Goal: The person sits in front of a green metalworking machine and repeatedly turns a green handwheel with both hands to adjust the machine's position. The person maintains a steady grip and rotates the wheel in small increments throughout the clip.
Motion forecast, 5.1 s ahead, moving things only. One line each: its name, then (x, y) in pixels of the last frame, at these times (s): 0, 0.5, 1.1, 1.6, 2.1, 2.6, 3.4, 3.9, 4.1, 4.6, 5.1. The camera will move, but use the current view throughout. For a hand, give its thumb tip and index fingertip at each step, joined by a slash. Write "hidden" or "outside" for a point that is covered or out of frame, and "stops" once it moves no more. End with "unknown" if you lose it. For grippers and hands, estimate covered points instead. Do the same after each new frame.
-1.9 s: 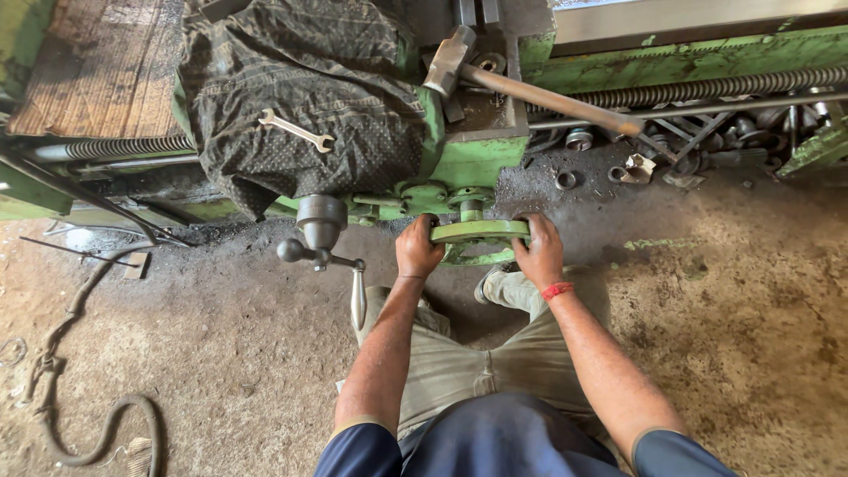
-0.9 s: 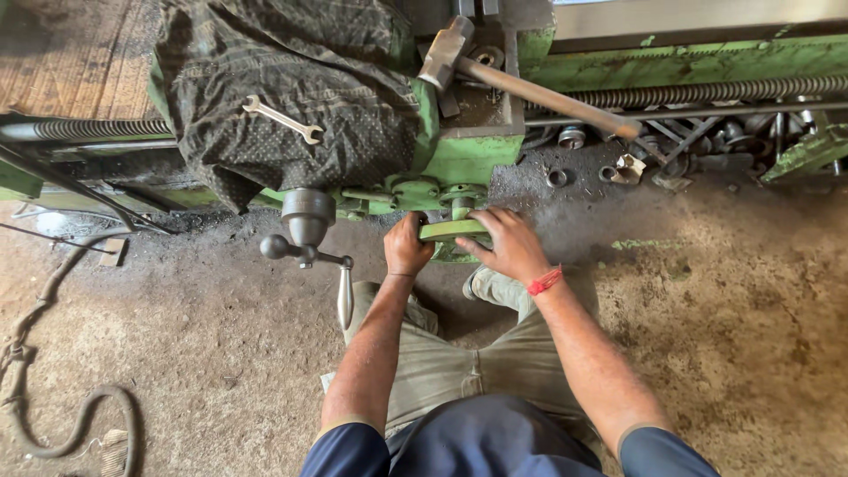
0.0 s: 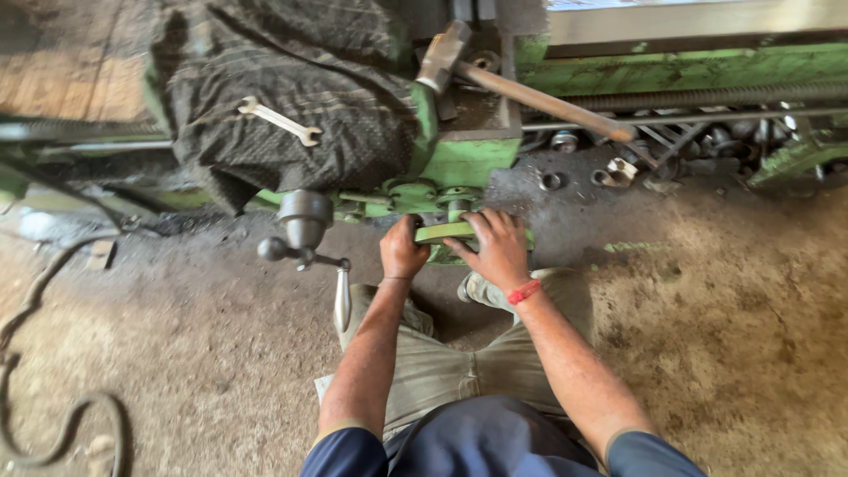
green handwheel: (470, 236) (451, 237) (451, 233) (467, 234) (470, 237) stops

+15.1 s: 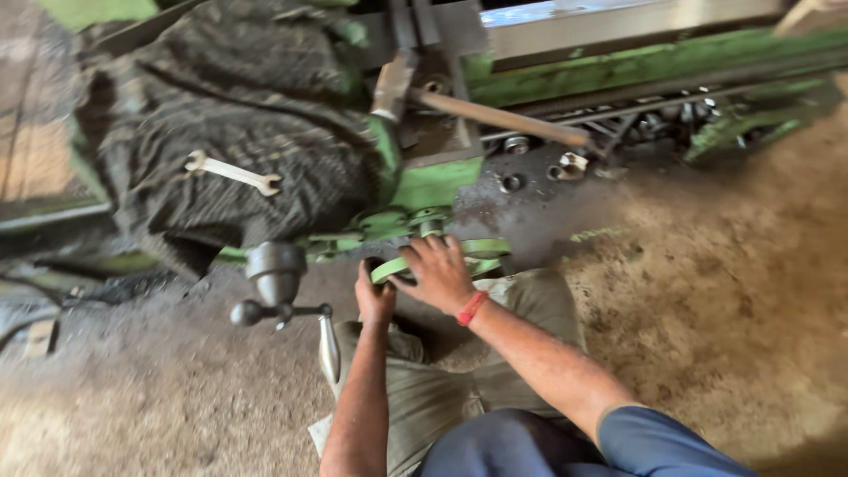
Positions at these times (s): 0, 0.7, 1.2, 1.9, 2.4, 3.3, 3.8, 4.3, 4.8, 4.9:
left hand: (388, 277)/(381, 263) (390, 280)/(386, 264) (392, 274)/(379, 257) (408, 264)/(389, 251) (406, 263)/(375, 253) (423, 271)/(399, 267) (404, 267)/(382, 258) stops
right hand: (392, 277)/(407, 250) (402, 278)/(409, 250) (462, 261)/(475, 239) (451, 259)/(461, 237) (444, 263)/(460, 235) (458, 269)/(475, 245) (458, 260)/(459, 232) stops

